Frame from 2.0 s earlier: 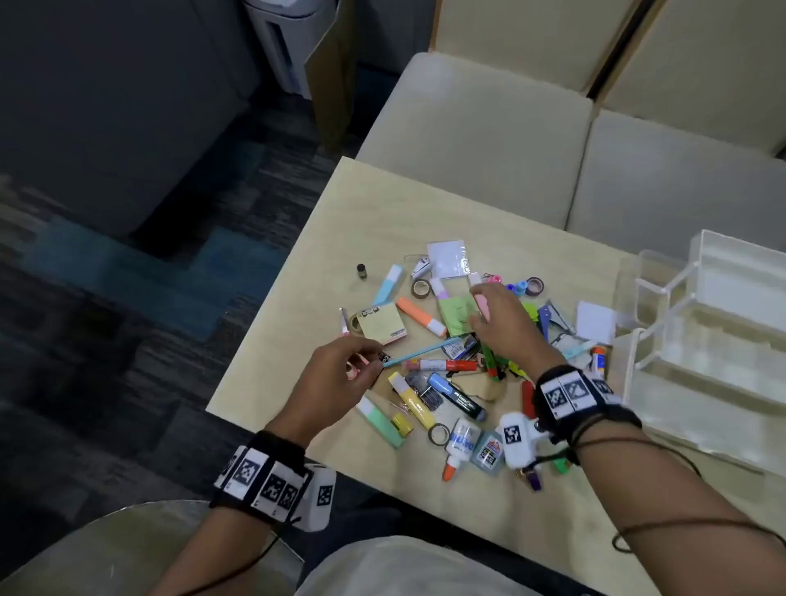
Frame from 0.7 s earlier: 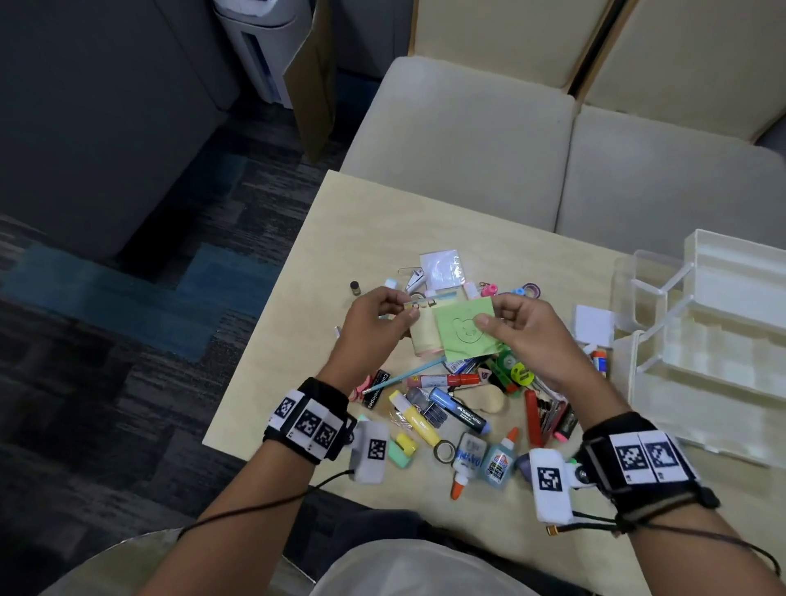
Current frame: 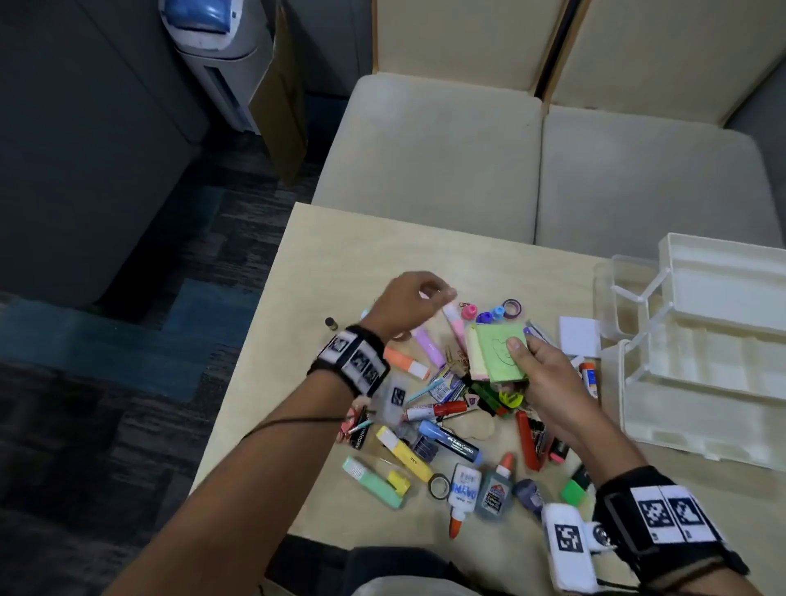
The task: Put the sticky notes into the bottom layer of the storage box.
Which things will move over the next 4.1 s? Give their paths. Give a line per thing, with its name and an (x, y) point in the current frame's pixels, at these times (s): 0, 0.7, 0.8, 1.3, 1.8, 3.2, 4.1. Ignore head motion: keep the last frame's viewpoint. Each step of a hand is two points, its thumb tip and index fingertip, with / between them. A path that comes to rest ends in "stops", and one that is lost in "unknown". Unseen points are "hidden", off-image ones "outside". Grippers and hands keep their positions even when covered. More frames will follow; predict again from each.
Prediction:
green sticky note pad: (502, 351) (541, 389) (549, 395) (584, 400) (667, 442) hidden hidden
yellow sticky note pad: (475, 353) (511, 387) (517, 392) (555, 393) hidden hidden hidden
plastic-wrapped lavender sticky note pad: (424, 293) (428, 290) (427, 290) (508, 312) (669, 410) hidden hidden
small pale lavender sticky note pad: (580, 337) (580, 337) (580, 337) (580, 337) (580, 337) (608, 316) (661, 404)
left hand: (451, 294)/(444, 293) (424, 310)/(405, 272) (424, 310)/(406, 271) (503, 309)/(493, 307) (637, 383)/(612, 368) (598, 312)/(596, 297) (657, 392)/(645, 375)
right hand: (511, 343)/(495, 343) (551, 380)/(539, 370) (559, 385)/(548, 376) (605, 396)/(593, 383) (689, 409)/(683, 403) (653, 393)/(658, 389) (677, 410)/(667, 408)

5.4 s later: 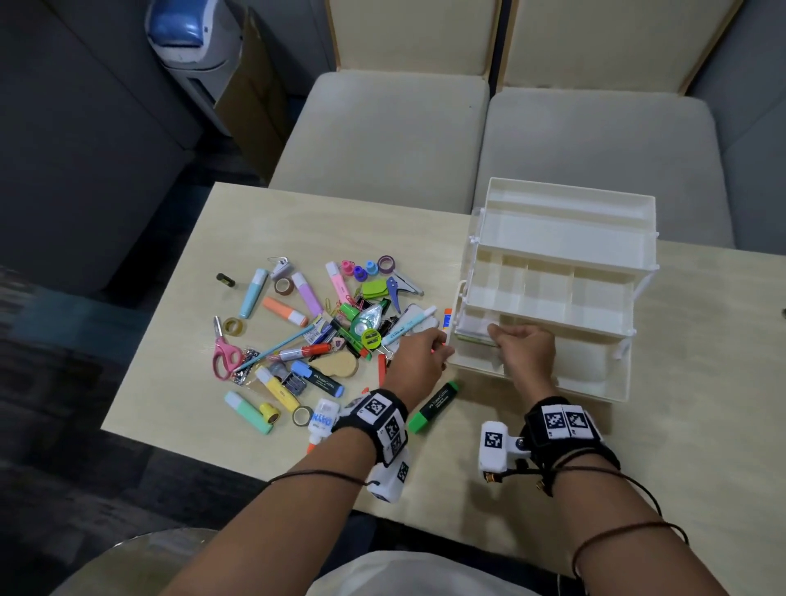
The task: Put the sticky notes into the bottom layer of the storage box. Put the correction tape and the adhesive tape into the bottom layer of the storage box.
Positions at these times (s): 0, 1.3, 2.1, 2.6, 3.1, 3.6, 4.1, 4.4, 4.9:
light blue correction pen: (410, 324) (335, 332) (310, 325) (394, 306) (505, 224) (543, 179) (551, 213) (542, 208) (531, 208)
flat white Artline case: (414, 327) (395, 323) (400, 324) (539, 363) (520, 343) (523, 351) (530, 357) stops
left hand: (450, 348)/(449, 351) (329, 344)/(338, 357) (302, 343)/(309, 350) (384, 326)/(389, 335) (482, 246)/(484, 238) (514, 181)/(523, 174) (528, 205)/(534, 197) (518, 203)/(516, 198) (327, 302)/(326, 289)
right hand: (487, 328)/(500, 335) (392, 337)/(410, 325) (394, 327)/(410, 335) (557, 360)/(540, 374) (525, 343)/(527, 352) (544, 352)/(542, 361) (556, 351)/(568, 370) (557, 355)/(552, 372) (494, 354)/(503, 364)

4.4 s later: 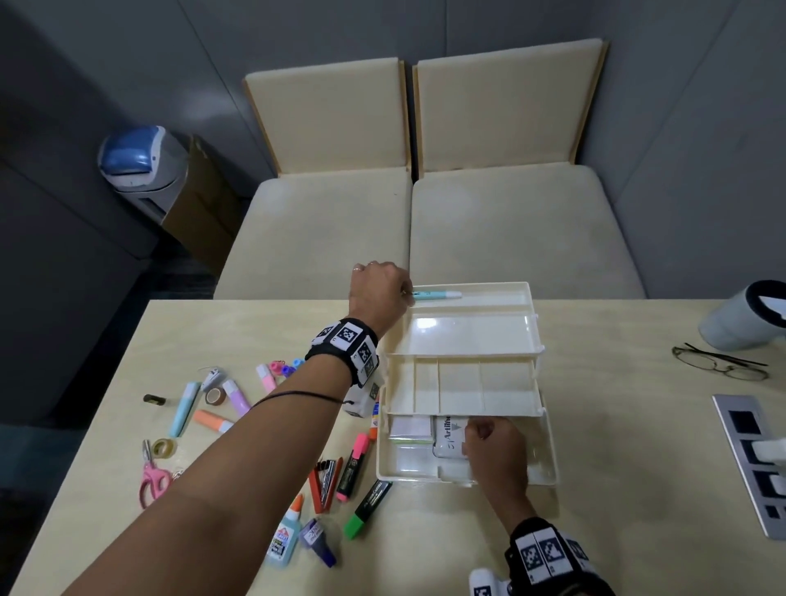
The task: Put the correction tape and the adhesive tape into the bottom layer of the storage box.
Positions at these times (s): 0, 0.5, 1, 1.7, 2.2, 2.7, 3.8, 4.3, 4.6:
beige correction tape: (269, 475) (269, 475) (269, 475) (269, 475) (294, 477) (327, 479) (470, 446) (478, 433) (469, 432)
green correction tape: (294, 424) (294, 424) (294, 424) (294, 424) (294, 424) hidden (367, 456) (461, 446) (458, 443)
left hand: (411, 294)/(409, 290) (241, 418)/(240, 403) (168, 524)/(173, 504) (169, 521)/(177, 509) (189, 484)/(198, 482) (293, 443)/(284, 426) (359, 430)/(352, 423) (437, 444)/(441, 438) (479, 464)/(448, 450)
right hand: (475, 430)/(472, 449) (405, 446)/(411, 456) (259, 452)/(278, 437) (273, 476)/(271, 455) (256, 499)/(263, 481) (323, 470)/(325, 467) (475, 437)/(486, 461) (480, 430)/(472, 436) (482, 437)/(471, 437)

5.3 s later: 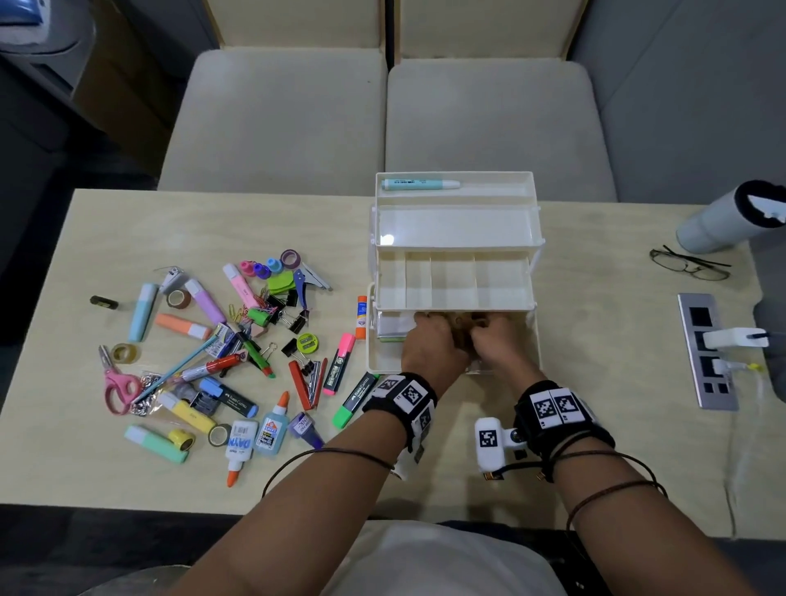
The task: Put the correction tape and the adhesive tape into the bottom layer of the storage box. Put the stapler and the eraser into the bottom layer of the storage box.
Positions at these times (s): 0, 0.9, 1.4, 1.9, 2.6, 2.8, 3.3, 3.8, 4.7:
red stapler: (306, 382) (306, 382) (306, 382) (306, 382) (300, 372) (291, 372) (314, 374) (311, 370) (287, 398)
left hand: (465, 349)/(448, 339) (439, 348)/(421, 334) (388, 340)/(394, 330) (199, 368)/(206, 366) (135, 424)/(139, 415) (144, 422)/(148, 415) (184, 407)/(193, 406) (244, 421)/(253, 418) (161, 393)/(166, 389)
right hand: (476, 332)/(467, 325) (465, 331)/(458, 327) (453, 326)/(471, 342) (370, 359)/(387, 331) (286, 382)/(290, 388) (278, 389)/(284, 395) (293, 356)/(292, 361) (299, 363)/(305, 349) (262, 382)/(254, 391)

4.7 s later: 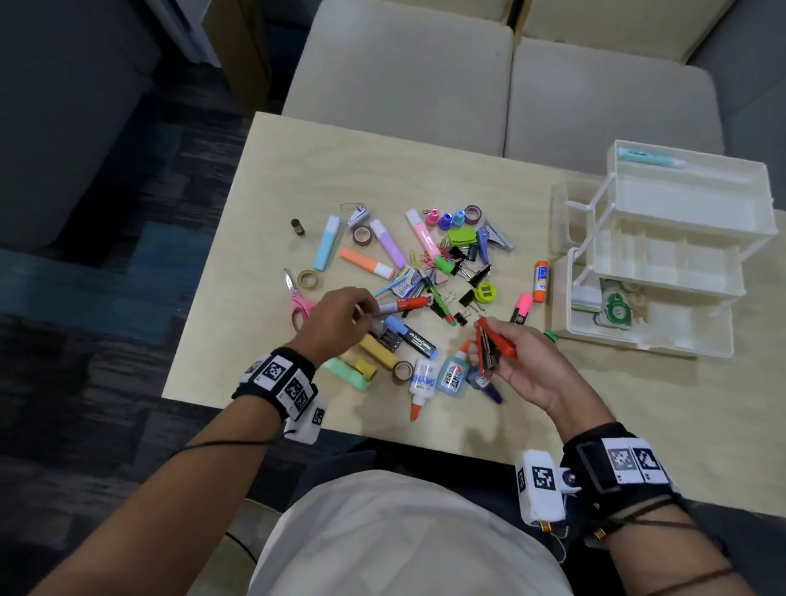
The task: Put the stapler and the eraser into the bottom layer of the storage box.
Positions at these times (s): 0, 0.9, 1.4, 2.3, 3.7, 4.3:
red stapler: (493, 344) (469, 324) (504, 333) (667, 349) (658, 302) (651, 307)
blue stapler: (490, 240) (490, 240) (490, 240) (497, 246) (633, 321) (643, 328)
left hand: (367, 322)/(375, 318) (354, 324)/(361, 320) (425, 275)/(434, 273) (496, 259)/(501, 230) (624, 317)/(625, 313) (640, 323)/(635, 321)
right hand: (490, 323)/(472, 332) (461, 299)/(449, 314) (499, 306)/(488, 325) (686, 333)/(659, 341) (661, 304)/(656, 309) (662, 305)/(656, 314)

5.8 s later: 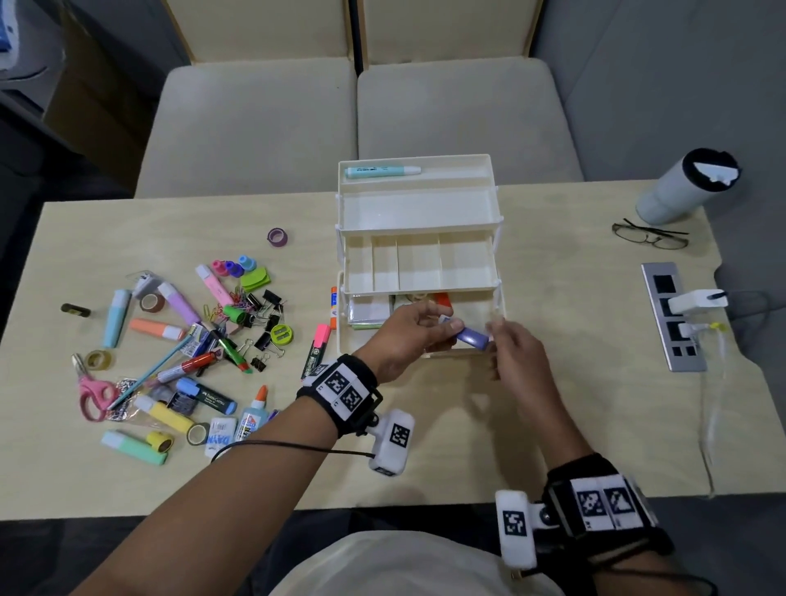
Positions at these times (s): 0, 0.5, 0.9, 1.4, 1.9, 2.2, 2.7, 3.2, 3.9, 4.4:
blue stapler: (468, 335) (472, 310) (459, 306) stops
left hand: (457, 325)/(451, 318) (435, 347)/(419, 335) (431, 359)/(411, 327) (416, 373)/(412, 327) (405, 376)/(403, 333) (406, 376)/(404, 330) (405, 372)/(404, 330) (401, 370)/(404, 337) (401, 371)/(403, 334) (407, 366)/(403, 326)
right hand: (495, 321)/(481, 334) (489, 315)/(473, 320) (471, 307)/(462, 304) (429, 324)/(429, 315) (427, 325)/(433, 335) (433, 325)/(437, 337) (424, 318)/(427, 319) (426, 329)/(420, 310) (437, 323)/(423, 305) (429, 320)/(421, 307)

